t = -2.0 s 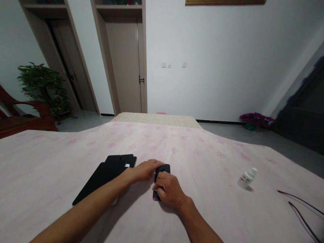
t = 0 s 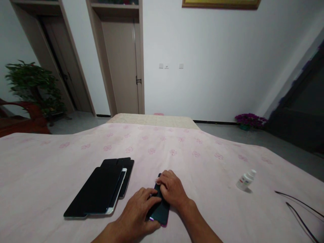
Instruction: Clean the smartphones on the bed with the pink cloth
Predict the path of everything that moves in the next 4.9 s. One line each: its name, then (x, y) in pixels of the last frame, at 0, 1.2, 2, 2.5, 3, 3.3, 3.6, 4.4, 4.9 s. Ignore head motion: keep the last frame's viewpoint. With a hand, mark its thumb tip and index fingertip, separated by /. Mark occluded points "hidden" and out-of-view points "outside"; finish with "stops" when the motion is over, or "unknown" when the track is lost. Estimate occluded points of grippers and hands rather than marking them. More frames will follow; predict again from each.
black smartphone with purple edge: (160, 200) (162, 194) stops
small pink cloth: (159, 177) (161, 180) (164, 172) (167, 173) (169, 173) (164, 177) (167, 174) (161, 175) (163, 172)
left hand: (155, 219)/(162, 201) (157, 212)/(162, 197) stops
right hand: (165, 184)/(157, 184) (167, 180)/(162, 181) (168, 174)/(163, 173) (170, 175)/(165, 174) (173, 175)/(168, 174) (171, 180)/(165, 180) (172, 176)/(167, 176) (167, 178)/(161, 178) (168, 174)/(162, 174)

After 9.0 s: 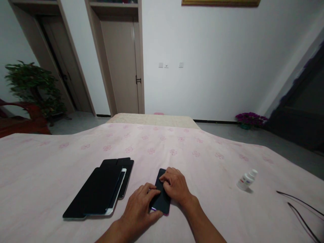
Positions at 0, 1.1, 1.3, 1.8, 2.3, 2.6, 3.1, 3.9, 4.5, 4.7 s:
black smartphone with purple edge: (162, 192) (162, 190) (162, 190) (163, 190) (164, 188) (160, 178) (161, 186) stops
small pink cloth: (161, 180) (165, 174) (162, 178) (178, 168) (182, 166) (179, 164) (163, 171) (159, 179) (162, 176) (165, 171)
left hand: (157, 209)/(162, 194) (159, 207)/(162, 192) (159, 207)/(162, 192) (151, 197)/(167, 189) (153, 187)/(168, 175) (156, 186)/(152, 172) (159, 204)/(159, 191) (159, 202)/(163, 194) stops
right hand: (168, 181)/(162, 181) (170, 178)/(164, 178) (169, 181)/(162, 180) (178, 167)/(175, 163) (182, 164)/(181, 158) (177, 164)/(177, 160) (165, 175)/(161, 172) (167, 181)/(159, 181) (168, 180)/(161, 179) (171, 174)/(164, 172)

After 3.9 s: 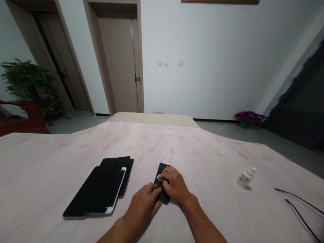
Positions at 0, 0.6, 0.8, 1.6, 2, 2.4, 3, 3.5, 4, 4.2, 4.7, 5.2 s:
small pink cloth: (159, 178) (162, 175) (165, 169) (158, 180) (164, 167) (164, 170) (166, 170) (155, 178) (158, 177) (165, 169) (165, 171) (163, 175)
right hand: (166, 179)/(159, 180) (168, 178)/(161, 177) (170, 173)/(164, 171) (166, 182)/(159, 182) (168, 170)/(162, 169) (169, 173)/(163, 173) (171, 173)/(164, 173) (163, 176)/(155, 179) (165, 178)/(158, 178) (170, 172)/(163, 171) (170, 174)/(164, 174) (169, 178)/(162, 178)

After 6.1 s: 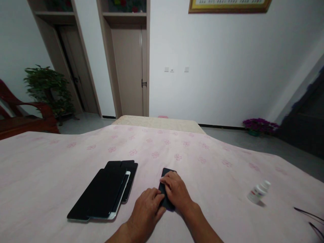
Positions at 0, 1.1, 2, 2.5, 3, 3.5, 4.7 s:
small pink cloth: (161, 180) (165, 182) (168, 179) (168, 180) (168, 180) (163, 186) (165, 188)
left hand: (162, 207)/(166, 199) (160, 206)/(164, 200) (158, 205)/(161, 203) (158, 204)/(161, 203) (159, 205)/(162, 204) (158, 206)/(164, 207) (157, 206)/(163, 208)
right hand: (168, 183)/(161, 183) (172, 185)/(164, 184) (174, 183)/(168, 183) (173, 184)/(167, 184) (173, 184)/(167, 185) (169, 190)/(164, 190) (170, 189)/(165, 191)

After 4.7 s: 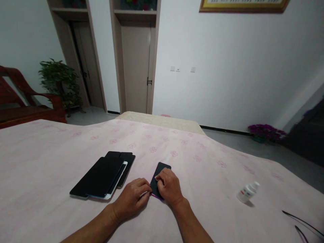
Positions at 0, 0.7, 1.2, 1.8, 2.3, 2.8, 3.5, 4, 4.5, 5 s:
black smartphone with purple edge: (159, 180) (159, 180) (159, 180) (155, 184) (159, 199) (157, 195) (157, 193) stops
small pink cloth: (157, 179) (156, 179) (159, 181) (164, 174) (161, 175) (155, 173) (159, 172) (160, 173) (158, 179) (157, 179)
left hand: (148, 193)/(153, 195) (151, 168)/(162, 163) (155, 176)/(169, 172) (154, 195)/(150, 181) (150, 214)/(157, 197) (152, 210)/(159, 198) (134, 191)/(149, 182) (141, 185)/(148, 181) (135, 190)/(146, 183) (136, 186)/(146, 182)
right hand: (162, 180)/(158, 182) (161, 183)/(155, 183) (164, 184)/(159, 184) (169, 177)/(163, 177) (167, 177)/(161, 176) (161, 175)/(155, 174) (164, 177)/(159, 176) (165, 178)/(160, 177) (164, 182)/(158, 181) (163, 183)/(157, 182)

